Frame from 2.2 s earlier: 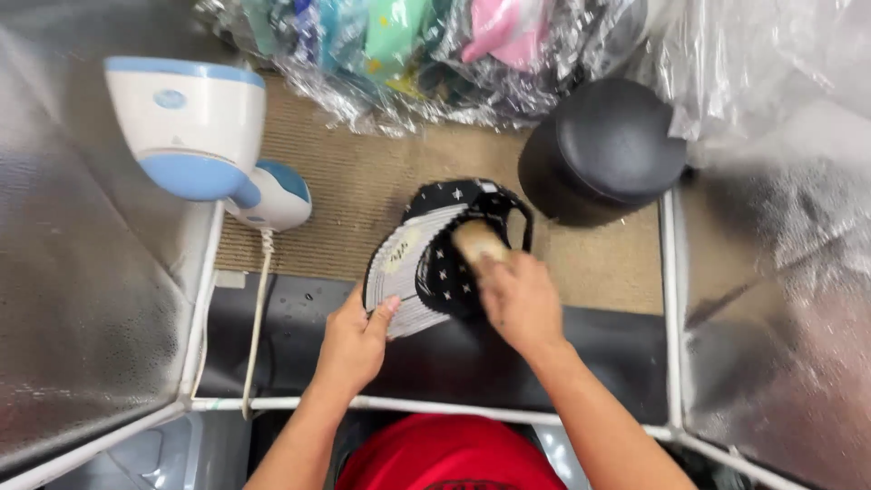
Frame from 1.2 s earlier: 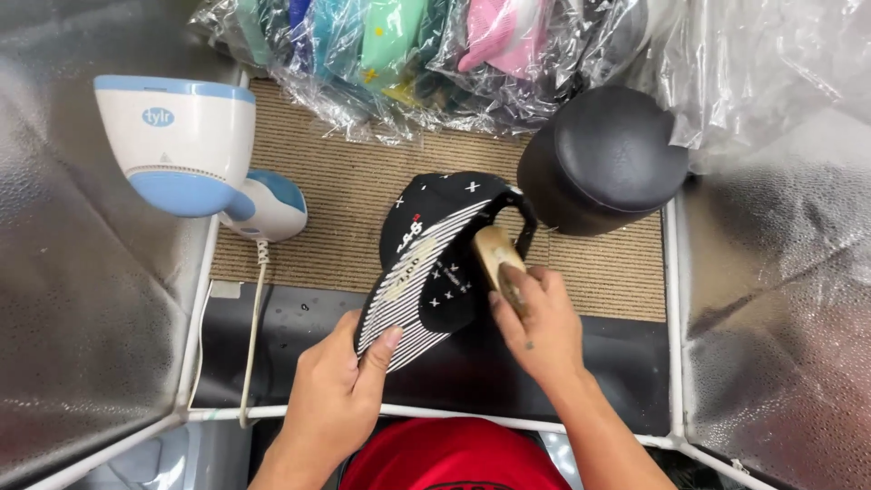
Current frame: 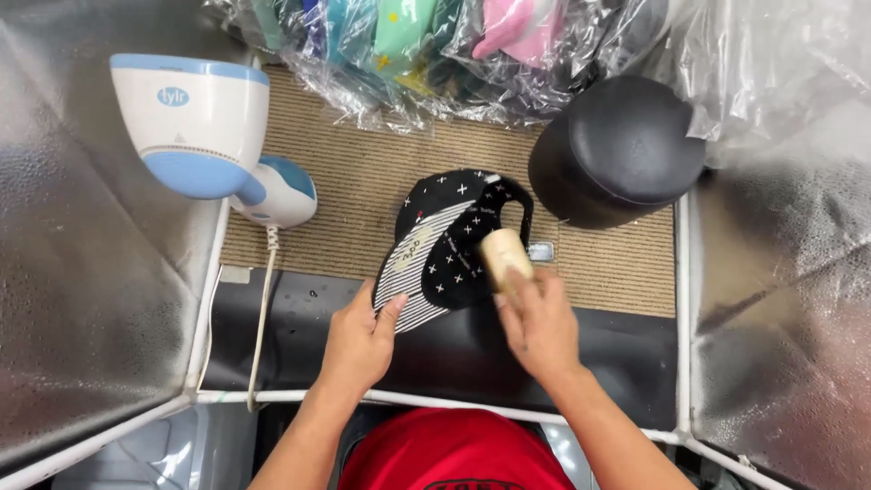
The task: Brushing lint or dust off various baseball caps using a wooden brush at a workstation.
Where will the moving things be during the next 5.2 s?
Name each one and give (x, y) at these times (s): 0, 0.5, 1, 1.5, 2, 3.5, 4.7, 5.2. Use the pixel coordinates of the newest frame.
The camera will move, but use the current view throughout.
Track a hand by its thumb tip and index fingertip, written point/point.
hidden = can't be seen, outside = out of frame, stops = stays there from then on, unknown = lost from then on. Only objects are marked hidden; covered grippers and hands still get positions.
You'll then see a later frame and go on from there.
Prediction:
wooden brush: (510, 267) (498, 224) (459, 261) (461, 265) (495, 245) (458, 264) (506, 232) (505, 253)
left hand: (402, 290)/(394, 288) (392, 285)/(390, 293) (397, 285)/(394, 291) (398, 298)/(396, 282) (408, 301)/(404, 306) (398, 303)/(395, 300) (394, 289)/(386, 286) (427, 322)/(407, 302)
right hand: (503, 301)/(510, 275) (489, 252)/(504, 236) (461, 292)/(470, 282) (464, 306)/(469, 276) (488, 284)/(499, 256) (457, 295)/(459, 270) (495, 264)/(508, 242) (499, 274)/(511, 252)

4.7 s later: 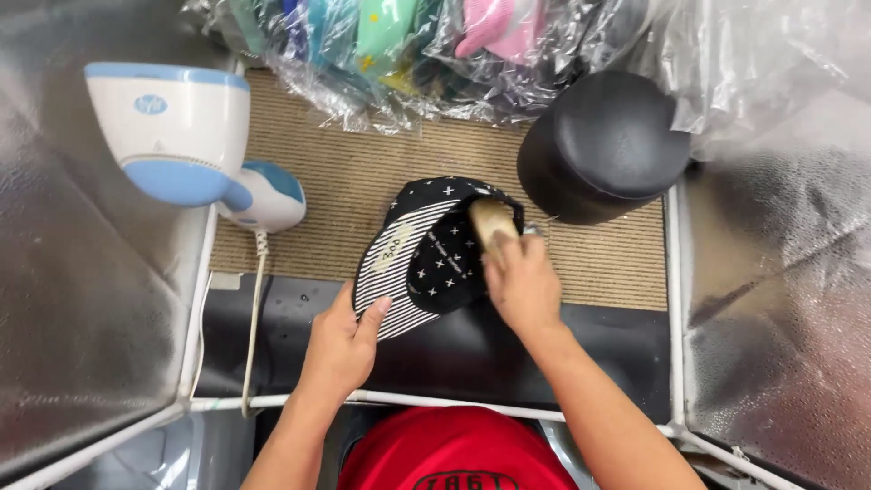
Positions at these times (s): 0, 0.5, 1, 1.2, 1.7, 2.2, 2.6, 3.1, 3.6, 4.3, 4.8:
black patterned cap with striped brim: (431, 252) (433, 239) (456, 208) (455, 230) (468, 223) (478, 213) (477, 214) (479, 207) (480, 222) (479, 210) (475, 220)
wooden brush: (497, 230) (496, 251) (469, 330) (475, 303) (464, 240) (448, 259) (453, 244) (467, 229) (455, 257) (482, 226) (442, 293)
left hand: (384, 292)/(377, 288) (420, 323)/(399, 303) (391, 233)/(390, 227) (398, 227)/(394, 219) (422, 212)/(416, 205) (421, 207)/(416, 198) (425, 211)/(420, 207) (425, 207)/(419, 197) (433, 216)/(426, 206) (448, 204)/(440, 187) (454, 217)/(446, 211)
right hand: (486, 262)/(499, 240) (490, 272)/(502, 249) (476, 347)/(464, 312) (487, 324)/(473, 290) (467, 271)/(469, 244) (457, 280)/(456, 263) (459, 270)/(462, 253) (470, 255)/(473, 238) (457, 275)/(456, 257) (481, 255)/(491, 236) (444, 304)/(445, 289)

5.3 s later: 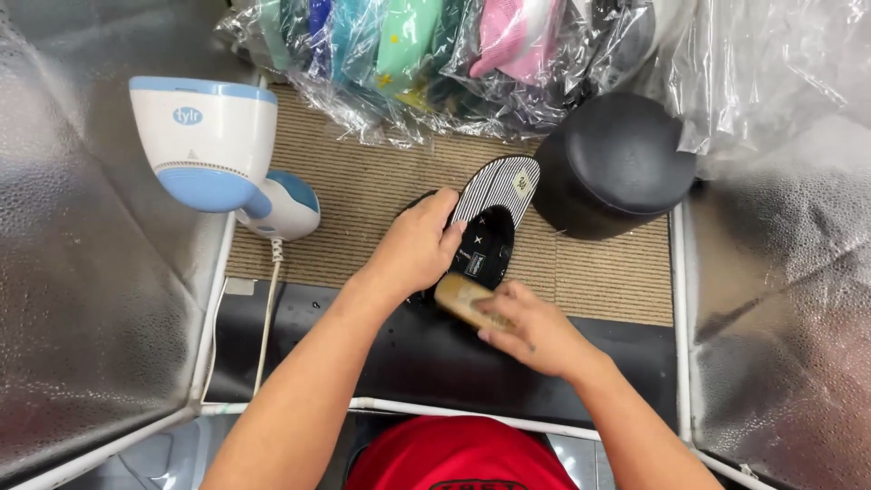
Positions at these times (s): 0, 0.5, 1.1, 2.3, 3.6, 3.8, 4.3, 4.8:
wooden brush: (475, 305) (460, 274) (447, 307) (464, 272) (471, 262) (445, 309) (471, 308) (470, 265)
right hand: (482, 336)/(476, 311) (465, 299)/(468, 279) (458, 333)/(457, 311) (471, 310)/(475, 287) (467, 290)/(478, 277) (453, 329)/(457, 316) (480, 337)/(478, 314) (469, 297)/(477, 278)

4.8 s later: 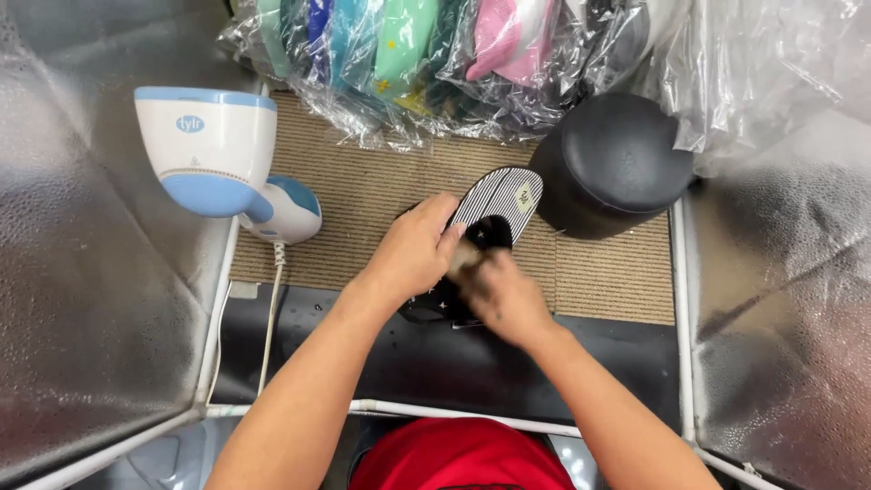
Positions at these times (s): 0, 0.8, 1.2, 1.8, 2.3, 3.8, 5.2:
black patterned cap with striped brim: (480, 238) (474, 233) (477, 223) (485, 219) (480, 227) (478, 233) (483, 235)
wooden brush: (470, 267) (467, 256) (462, 261) (449, 293) (447, 277) (458, 311) (442, 310)
left hand: (460, 227)/(456, 221) (449, 220)/(444, 209) (448, 212)/(444, 203) (454, 209)/(451, 200) (447, 213)/(445, 205) (456, 219)/(453, 201) (453, 214)/(453, 210)
right hand: (469, 299)/(477, 280) (470, 285)/(476, 269) (463, 292)/(468, 275) (458, 319)/(459, 300) (452, 303)/(458, 287) (469, 329)/(464, 314) (449, 336)/(449, 313)

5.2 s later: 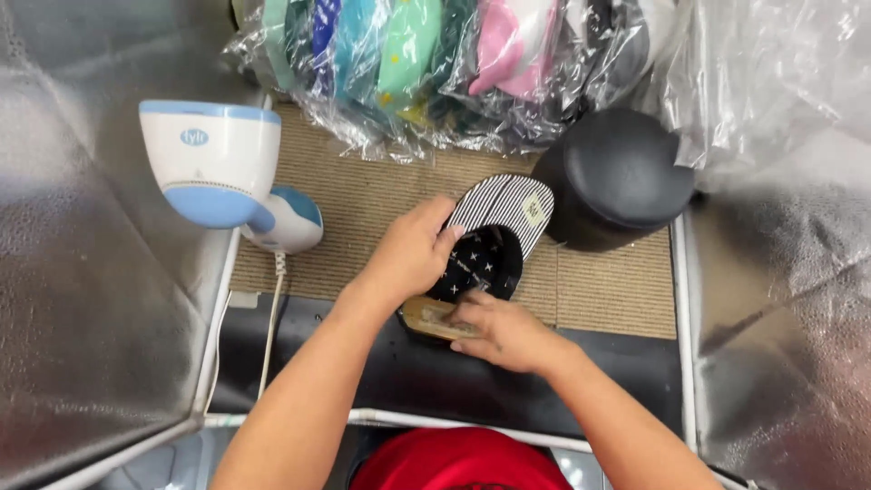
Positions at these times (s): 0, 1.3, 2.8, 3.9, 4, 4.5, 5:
black patterned cap with striped brim: (486, 246) (475, 237) (468, 245) (431, 277) (430, 277) (440, 277) (439, 258)
wooden brush: (444, 321) (447, 294) (443, 318) (449, 281) (471, 262) (457, 326) (451, 298)
left hand: (456, 226)/(456, 221) (424, 226)/(421, 222) (407, 228)/(408, 227) (417, 341)/(421, 331) (416, 338)/(422, 329) (414, 343)/(417, 336) (416, 321)/(417, 318)
right hand: (451, 348)/(451, 324) (456, 323)/(452, 299) (454, 341)/(450, 322) (456, 315)/(456, 284) (476, 296)/(480, 267) (462, 352)/(462, 327) (455, 333)/(459, 305)

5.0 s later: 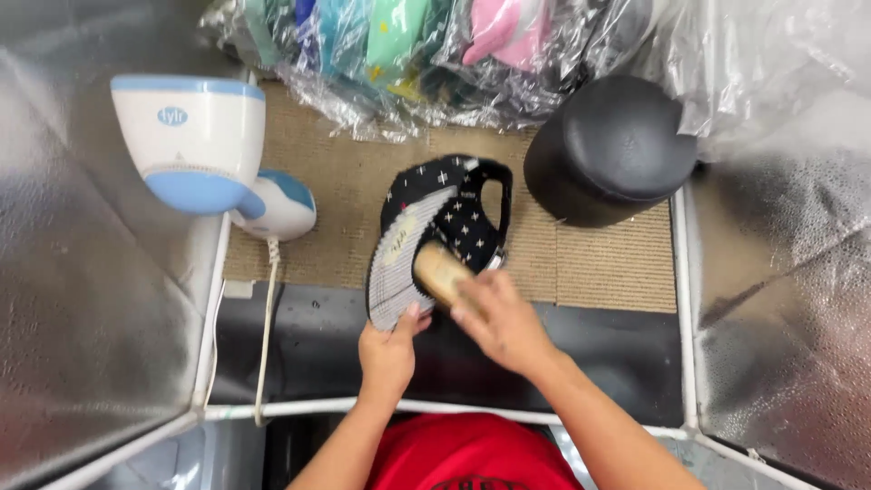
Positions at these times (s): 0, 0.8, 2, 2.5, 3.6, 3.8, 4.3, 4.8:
black patterned cap with striped brim: (435, 238) (430, 244) (422, 258) (425, 259) (434, 261) (435, 257) (422, 211) (463, 223)
wooden brush: (449, 279) (451, 268) (459, 251) (466, 270) (462, 267) (437, 283) (542, 270) (452, 233)
left hand: (414, 303)/(415, 300) (411, 310)/(412, 306) (407, 324)/(412, 313) (408, 325)/(411, 313) (413, 329)/(415, 318) (416, 328)/(420, 318) (374, 260)/(371, 231) (419, 208)/(407, 212)
right hand: (454, 313)/(457, 285) (459, 306)/(461, 285) (465, 281)/(470, 266) (467, 308)/(473, 279) (471, 304)/(456, 262) (445, 323)/(434, 297) (570, 272)/(565, 237) (461, 271)/(456, 245)

